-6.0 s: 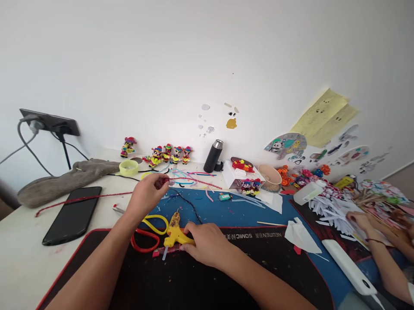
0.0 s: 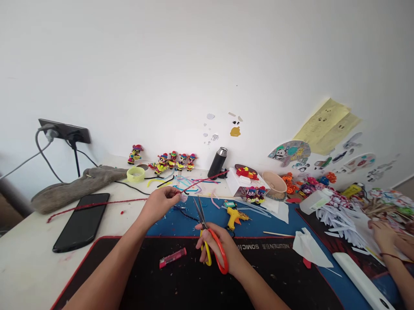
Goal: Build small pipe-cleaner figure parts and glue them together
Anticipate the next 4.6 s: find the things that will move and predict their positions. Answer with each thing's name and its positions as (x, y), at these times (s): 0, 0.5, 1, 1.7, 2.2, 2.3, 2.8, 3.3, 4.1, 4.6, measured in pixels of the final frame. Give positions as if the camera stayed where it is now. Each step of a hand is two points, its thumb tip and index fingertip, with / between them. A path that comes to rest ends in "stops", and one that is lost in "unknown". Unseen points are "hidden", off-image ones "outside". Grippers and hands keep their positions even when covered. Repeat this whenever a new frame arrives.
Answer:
scissors with red and yellow handles: (208, 237) (206, 233) (203, 235) (204, 236) (201, 237) (200, 237) (201, 230) (183, 237) (189, 243) (189, 243)
pink and red pipe-cleaner figure part: (183, 196) (189, 205) (191, 212) (192, 216) (189, 216) (188, 216) (187, 206) (188, 200) (191, 202) (189, 199)
left hand: (183, 194)/(181, 197) (188, 203)/(187, 205) (189, 211)/(189, 213) (191, 213)/(190, 215) (188, 213)/(188, 214) (187, 214)/(187, 215) (186, 203)/(186, 205) (189, 198)/(186, 197) (192, 201)/(188, 200) (191, 197)/(188, 196)
right hand: (203, 228)/(195, 228) (196, 230)/(195, 224) (193, 231)/(193, 227) (193, 233)/(197, 236) (195, 233)/(196, 237) (194, 234)/(195, 238) (190, 224)/(191, 226) (185, 241)/(181, 228) (191, 223)/(189, 220) (189, 196)/(186, 196)

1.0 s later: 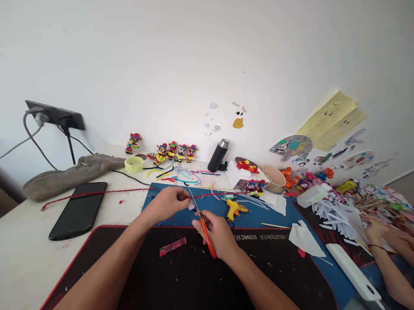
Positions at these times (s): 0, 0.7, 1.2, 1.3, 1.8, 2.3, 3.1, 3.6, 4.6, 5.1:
scissors with red and yellow handles: (203, 226) (204, 226) (201, 227) (199, 227) (200, 221) (183, 227) (188, 233) stops
pink and red pipe-cleaner figure part: (191, 203) (192, 207) (189, 207) (188, 207) (187, 197) (188, 191) stops
left hand: (189, 202)/(189, 204) (191, 204)/(190, 206) (188, 204)/(188, 205) (188, 205)/(187, 206) (187, 195)/(186, 196) (190, 189)/(186, 189) (192, 192)/(188, 191) (192, 188)/(188, 187) (194, 193)/(191, 190) (194, 193)/(190, 191)
right hand: (193, 222)/(193, 217) (193, 224)/(196, 226) (195, 224)/(195, 227) (194, 225)/(195, 228) (190, 215)/(190, 217) (185, 231)/(180, 219) (191, 214)/(189, 211) (189, 187)/(186, 187) (195, 190)/(192, 190) (193, 192)/(190, 191)

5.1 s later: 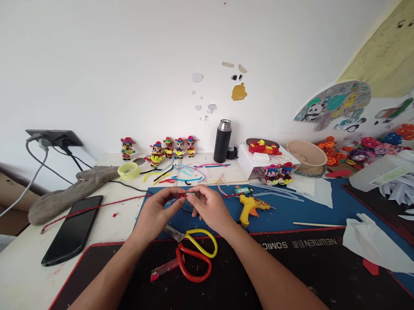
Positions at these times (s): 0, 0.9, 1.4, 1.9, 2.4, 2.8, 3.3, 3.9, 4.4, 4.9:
pink and red pipe-cleaner figure part: (184, 195) (186, 199) (187, 199) (187, 200) (188, 201) stops
left hand: (186, 198)/(185, 194) (186, 201)/(188, 199) (187, 201)/(188, 196) (189, 202)/(189, 201) (187, 203)/(189, 201) (190, 204)/(189, 203) (189, 204)/(188, 203) (192, 208)/(191, 206) (191, 207)/(191, 205) (189, 204)/(188, 201)
right hand: (187, 196)/(186, 194) (190, 198)/(186, 200) (191, 198)/(189, 201) (191, 199)/(189, 202) (191, 200)/(189, 202) (192, 200)/(190, 203) (189, 202)/(186, 199) (192, 202)/(190, 203) (192, 201)/(189, 201) (189, 201)/(186, 198)

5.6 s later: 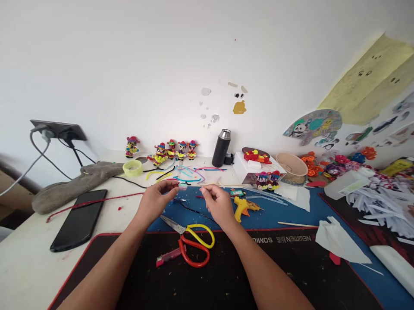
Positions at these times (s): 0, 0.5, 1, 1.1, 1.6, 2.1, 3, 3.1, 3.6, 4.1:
right hand: (203, 188)/(200, 193) (205, 212)/(202, 213) (220, 218)/(219, 220) (227, 220)/(226, 224) (219, 227)/(215, 228) (198, 232)/(198, 234) (199, 242)/(198, 241) (199, 244)/(199, 241) (195, 248)/(197, 249) (193, 248)/(195, 247)

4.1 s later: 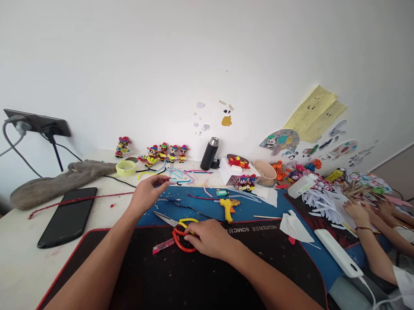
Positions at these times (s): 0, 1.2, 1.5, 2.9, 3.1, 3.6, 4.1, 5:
right hand: (185, 237)/(186, 237) (185, 235)/(186, 227) (185, 237)/(185, 228) (181, 239)/(182, 228) (182, 238)/(183, 228) (182, 240)/(182, 230) (182, 241)/(182, 230) (197, 220)/(194, 220)

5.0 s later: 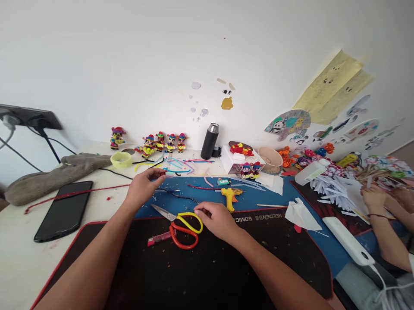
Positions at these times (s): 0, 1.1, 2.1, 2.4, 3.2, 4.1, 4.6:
yellow hot glue gun: (229, 195) (228, 196) (225, 195) (232, 195) (205, 178) (203, 174) (206, 175)
pink and red pipe-cleaner figure part: (168, 173) (169, 174) (170, 174) (171, 174) (171, 175) (174, 177) (175, 178)
left hand: (168, 175)/(165, 174) (168, 176)/(167, 174) (169, 176)/(168, 174) (170, 176)/(169, 175) (174, 175)/(170, 175) stops
right hand: (196, 211)/(193, 211) (224, 201)/(229, 192) (225, 201)/(229, 200) (232, 196)/(230, 197) (209, 176)/(198, 182) (205, 173)/(195, 177) (208, 170)/(196, 176)

